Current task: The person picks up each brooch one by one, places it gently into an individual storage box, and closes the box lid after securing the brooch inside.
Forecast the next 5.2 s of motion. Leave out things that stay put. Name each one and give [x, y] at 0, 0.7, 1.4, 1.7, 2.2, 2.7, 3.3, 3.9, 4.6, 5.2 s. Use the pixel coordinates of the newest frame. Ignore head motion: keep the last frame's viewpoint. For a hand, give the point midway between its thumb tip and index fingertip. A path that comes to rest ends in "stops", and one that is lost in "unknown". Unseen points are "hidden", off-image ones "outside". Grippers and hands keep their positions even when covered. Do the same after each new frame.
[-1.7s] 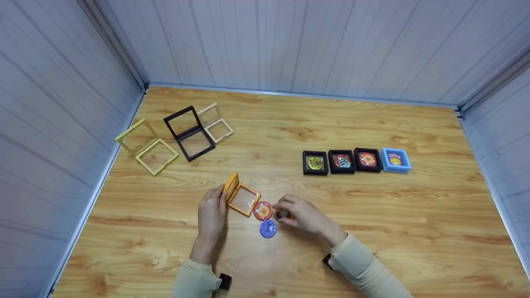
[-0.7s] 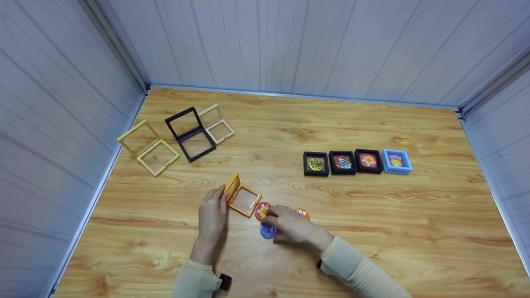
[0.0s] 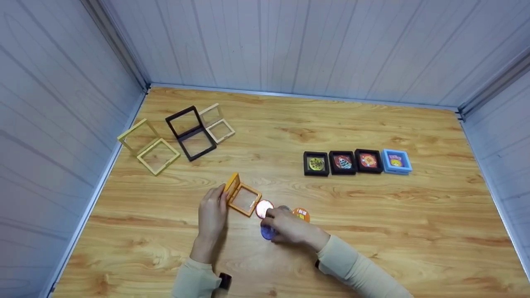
purple round brooch: [269, 231] [262, 214] [252, 202] [248, 200] stops
right hand: [264, 232] [256, 213] [246, 201] [242, 199] [238, 199] [238, 199] [251, 190] [255, 193] stops

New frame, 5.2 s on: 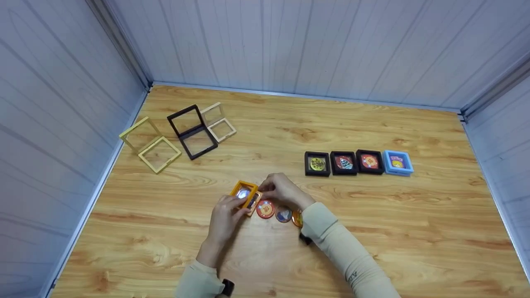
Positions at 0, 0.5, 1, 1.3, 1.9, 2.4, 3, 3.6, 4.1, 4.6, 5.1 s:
orange display box: [246, 197] [246, 197] [246, 198] [246, 198] [243, 199] [254, 188] [274, 182] [291, 188] [301, 190] [315, 193] [329, 197]
purple round brooch: [245, 198] [245, 198] [245, 198] [245, 198] [243, 198] [254, 187] [275, 182] [291, 187] [301, 190] [315, 193] [329, 197]
beige display box: [219, 123] [219, 123] [219, 123] [219, 123] [219, 123] [219, 123] [219, 123] [219, 123] [222, 127] [227, 132] [239, 144]
left hand: [246, 202] [250, 209] [249, 210] [246, 205] [226, 180] [211, 144] [210, 115] [208, 116] [210, 123] [213, 127] [225, 138]
right hand: [256, 193] [256, 194] [258, 192] [256, 189] [251, 199] [259, 191] [277, 190] [293, 196] [303, 199] [317, 203] [331, 207]

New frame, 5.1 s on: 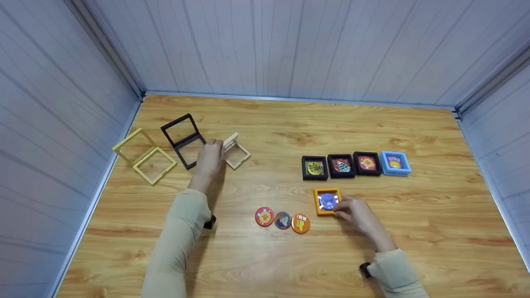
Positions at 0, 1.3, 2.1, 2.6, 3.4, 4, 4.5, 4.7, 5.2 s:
orange display box: [328, 202] [374, 203] [397, 200] stops
purple round brooch: [328, 201] [374, 203] [397, 200] stops
beige display box: [235, 152] [255, 186] [269, 193] stops
left hand: [221, 146] [238, 174] [252, 181] stops
right hand: [330, 211] [379, 213] [403, 210] [407, 208] [357, 206] [315, 215] [298, 221] stops

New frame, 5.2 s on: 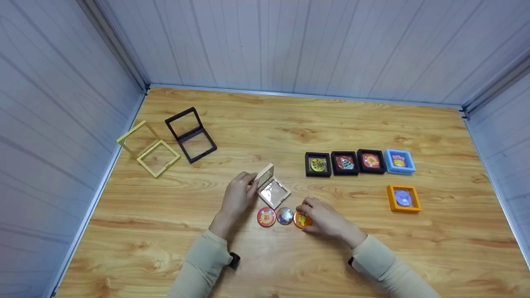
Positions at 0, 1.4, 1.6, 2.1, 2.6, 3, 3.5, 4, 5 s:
orange round brooch: [303, 219] [275, 193] stops
left hand: [255, 176] [256, 177] [256, 177] [256, 178] [257, 179] [260, 182] [266, 192] [271, 202] [272, 204]
right hand: [297, 217] [269, 191] [267, 191] [268, 190] [278, 189] [283, 191] stops

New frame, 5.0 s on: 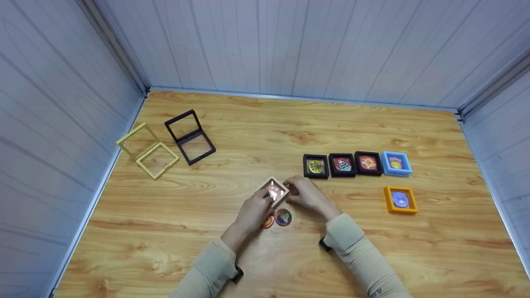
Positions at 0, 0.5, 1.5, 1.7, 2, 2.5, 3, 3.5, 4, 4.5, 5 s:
beige display box: [274, 193] [271, 193] [284, 194] [290, 194] [301, 198] [316, 203] [328, 204] [340, 203] [353, 201] [364, 200] [370, 199]
orange round brooch: [273, 193] [271, 193] [284, 193] [291, 194] [301, 197] [316, 202] [328, 204] [340, 203] [353, 201] [364, 199] [370, 198]
large black display box: [190, 138] [190, 138] [190, 138] [190, 138] [191, 137] [193, 140] [200, 144] [220, 156] [241, 168] [253, 176] [260, 178]
left hand: [271, 206] [261, 190] [185, 128] [175, 122] [172, 122] [171, 128] [182, 131] [203, 141] [223, 152] [236, 159] [244, 162]
right hand: [282, 191] [275, 196] [286, 201] [292, 202] [302, 206] [316, 212] [329, 213] [340, 212] [353, 210] [364, 208] [370, 206]

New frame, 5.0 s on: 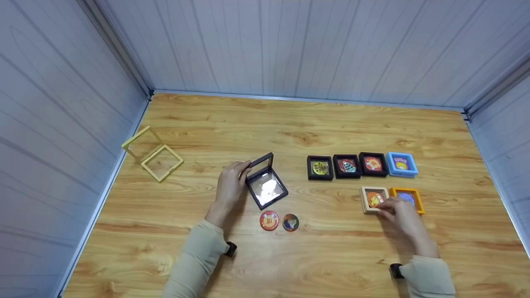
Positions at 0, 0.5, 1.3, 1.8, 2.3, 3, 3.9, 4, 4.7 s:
dark blue round brooch: [291, 222] [291, 222] [291, 222] [291, 222] [291, 222] [290, 223] [281, 203] [280, 200] [273, 191]
right hand: [375, 208] [366, 204] [314, 215] [297, 219] [287, 221] [284, 222] [275, 203] [274, 199] [267, 189]

